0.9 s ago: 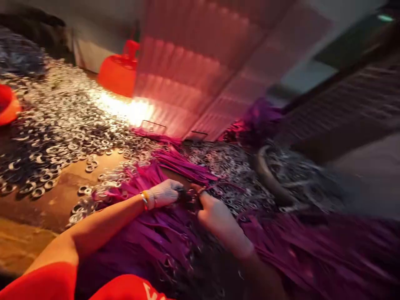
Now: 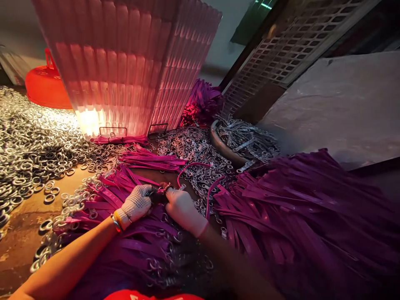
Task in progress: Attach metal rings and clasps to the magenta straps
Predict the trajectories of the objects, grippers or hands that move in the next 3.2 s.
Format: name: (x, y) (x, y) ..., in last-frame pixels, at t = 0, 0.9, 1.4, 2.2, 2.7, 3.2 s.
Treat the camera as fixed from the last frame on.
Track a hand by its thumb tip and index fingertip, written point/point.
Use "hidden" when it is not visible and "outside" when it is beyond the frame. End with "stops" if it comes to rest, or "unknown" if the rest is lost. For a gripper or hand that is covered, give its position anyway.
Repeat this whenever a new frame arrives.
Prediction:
magenta strap with metal clasp: (160, 193) (161, 184) hidden hidden hidden hidden
silver metal clasp: hidden hidden (233, 162) (168, 186) (163, 190) (176, 195)
left hand: (155, 200)/(159, 200) (130, 175)/(131, 170) (156, 185)/(165, 185) (155, 189)/(159, 189) (163, 189)/(156, 194) (174, 160)/(175, 161)
right hand: (172, 201)/(166, 199) (207, 183)/(205, 184) (224, 155)/(233, 166) (166, 186)/(162, 176) (169, 199)/(163, 195) (177, 201)/(171, 202)

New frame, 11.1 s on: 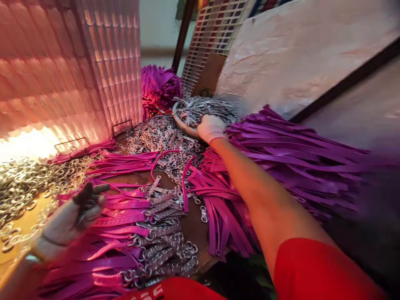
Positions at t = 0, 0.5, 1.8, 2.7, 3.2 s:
silver metal clasp: hidden (205, 117) (137, 203) (143, 188) (129, 207)
magenta strap: hidden hidden hidden (126, 180) (106, 199)
left hand: (94, 185)/(106, 187) (114, 203)/(122, 193) (131, 199)/(129, 206) (131, 169)/(131, 178) (125, 217)/(126, 218)
right hand: (199, 122)/(199, 130) (192, 124)/(195, 125) (143, 211)/(143, 208) (148, 194)/(137, 191) (140, 212)/(134, 210)

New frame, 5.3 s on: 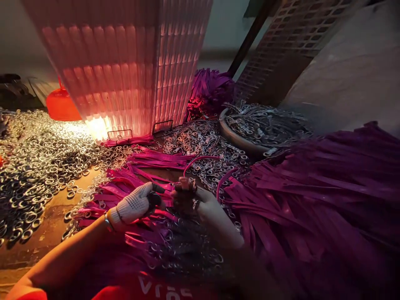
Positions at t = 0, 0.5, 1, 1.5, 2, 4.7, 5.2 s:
left hand: (158, 202)/(164, 192) (165, 202)/(171, 191) (166, 192)/(156, 199) (175, 182)/(168, 189) (186, 159)/(187, 160) (161, 169)/(172, 177) (160, 185)/(167, 182)
right hand: (181, 193)/(175, 193) (174, 191)/(168, 184) (181, 199)/(169, 194) (174, 200)/(176, 201) (184, 199)/(175, 195) unknown

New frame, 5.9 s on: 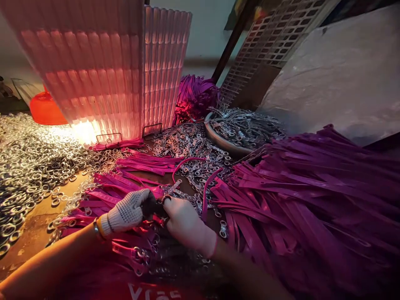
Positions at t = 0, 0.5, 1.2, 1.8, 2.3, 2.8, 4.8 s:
silver metal clasp: (159, 207) (185, 183) (155, 185) (153, 197) (178, 188) hidden hidden
silver metal ring: (154, 204) (181, 178) (150, 184) (148, 197) (170, 188) hidden hidden
magenta strap: hidden hidden (141, 187) (142, 197) (142, 177) hidden hidden
silver metal clasp: hidden hidden hidden hidden hidden (228, 158) (172, 199)
right hand: (168, 211)/(165, 212) (183, 185)/(178, 186) (160, 193)/(155, 190) (157, 201)/(157, 198) (185, 186)/(189, 184) (216, 153)/(220, 157) (178, 209)/(172, 209)

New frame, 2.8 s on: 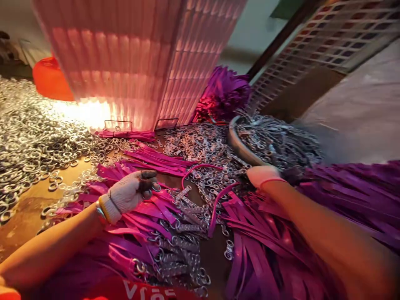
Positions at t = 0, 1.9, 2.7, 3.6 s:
silver metal clasp: (248, 171) (179, 205) (161, 188) (157, 191)
magenta strap: hidden (167, 164) (144, 182) (149, 183)
left hand: (154, 183)/(155, 175) (181, 167)/(177, 169) (160, 186)/(154, 193) (148, 194)/(151, 200)
right hand: (235, 163)/(238, 167) (183, 218)/(176, 216) (169, 200)/(163, 199) (164, 203)/(159, 199)

